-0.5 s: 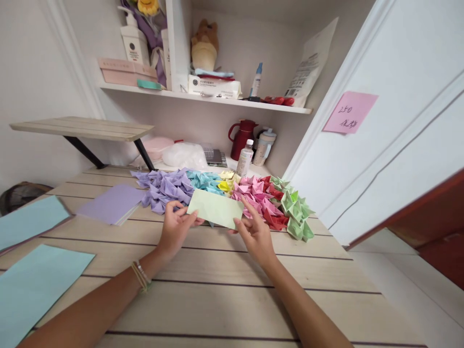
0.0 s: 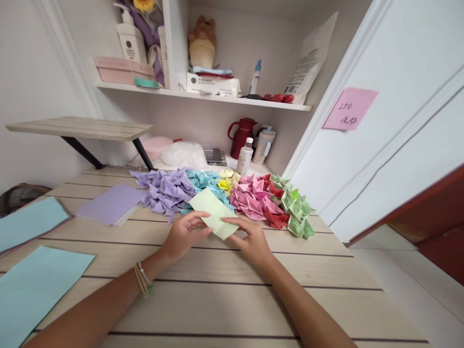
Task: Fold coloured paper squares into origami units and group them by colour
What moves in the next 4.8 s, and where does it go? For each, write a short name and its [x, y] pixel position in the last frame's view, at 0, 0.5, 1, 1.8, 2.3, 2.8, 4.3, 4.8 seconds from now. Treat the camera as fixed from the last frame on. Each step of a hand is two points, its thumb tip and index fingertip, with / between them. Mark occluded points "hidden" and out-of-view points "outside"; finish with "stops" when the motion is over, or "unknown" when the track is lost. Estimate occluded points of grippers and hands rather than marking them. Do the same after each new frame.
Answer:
light green paper square: [215, 214] [214, 210] [219, 218] [220, 221] [222, 226] [221, 245] [222, 229] [216, 228]
left hand: [211, 232]/[210, 217] [210, 226]/[197, 199] [213, 231]/[213, 214] [211, 223]/[212, 226] [212, 225]/[213, 229] [214, 229]/[219, 227] [211, 225]/[211, 222] [214, 232]/[214, 216]
right hand: [227, 234]/[222, 222] [227, 228]/[227, 219] [225, 242]/[223, 221] [230, 228]/[228, 215] [232, 228]/[227, 214] [233, 237]/[218, 230] [235, 221]/[235, 217] [232, 228]/[228, 224]

